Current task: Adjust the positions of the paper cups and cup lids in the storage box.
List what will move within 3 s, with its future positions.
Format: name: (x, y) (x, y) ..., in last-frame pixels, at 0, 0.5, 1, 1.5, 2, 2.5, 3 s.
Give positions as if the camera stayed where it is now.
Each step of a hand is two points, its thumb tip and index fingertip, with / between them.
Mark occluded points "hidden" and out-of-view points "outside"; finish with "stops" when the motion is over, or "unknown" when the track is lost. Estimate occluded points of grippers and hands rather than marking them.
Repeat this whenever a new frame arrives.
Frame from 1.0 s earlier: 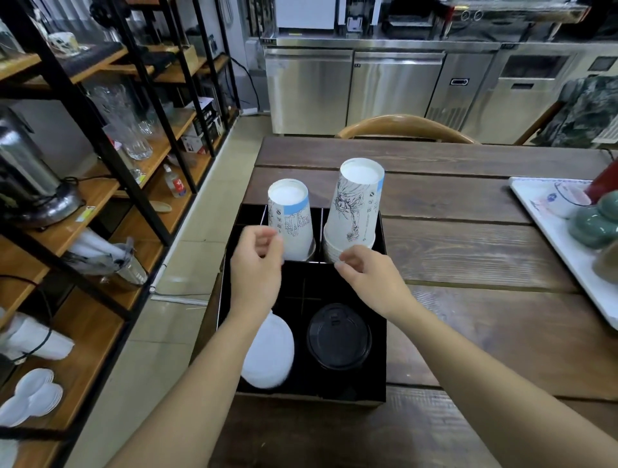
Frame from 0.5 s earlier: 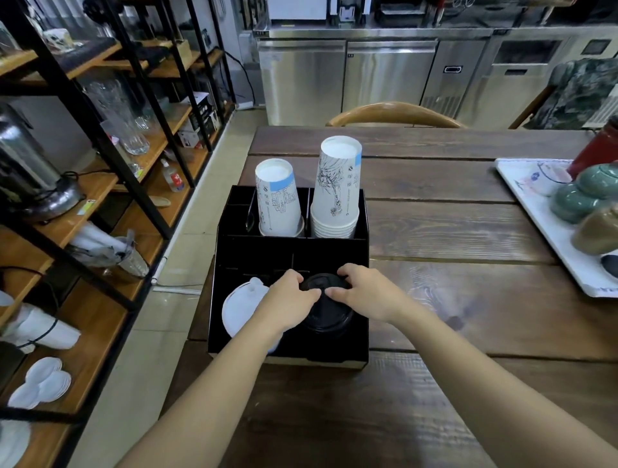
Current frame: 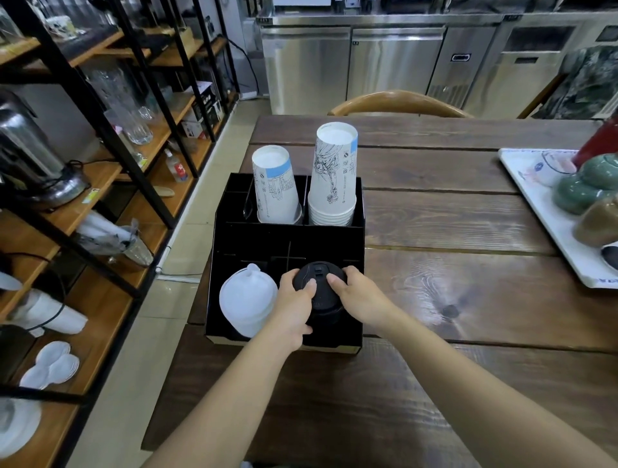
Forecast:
stack of black cup lids: (321, 289) (322, 293) (319, 292) (320, 294) (316, 304) stops
left hand: (313, 279)/(304, 267) (312, 278)/(312, 277) (312, 279)/(303, 276) (309, 282)/(298, 271) (244, 264)/(234, 252) (234, 291)/(228, 278) (236, 291)/(236, 282)
right hand: (327, 273)/(334, 281) (331, 275)/(339, 295) (328, 274)/(338, 294) (329, 276)/(336, 284) (292, 248)/(294, 244) (260, 276)/(271, 277) (264, 280)/(275, 281)

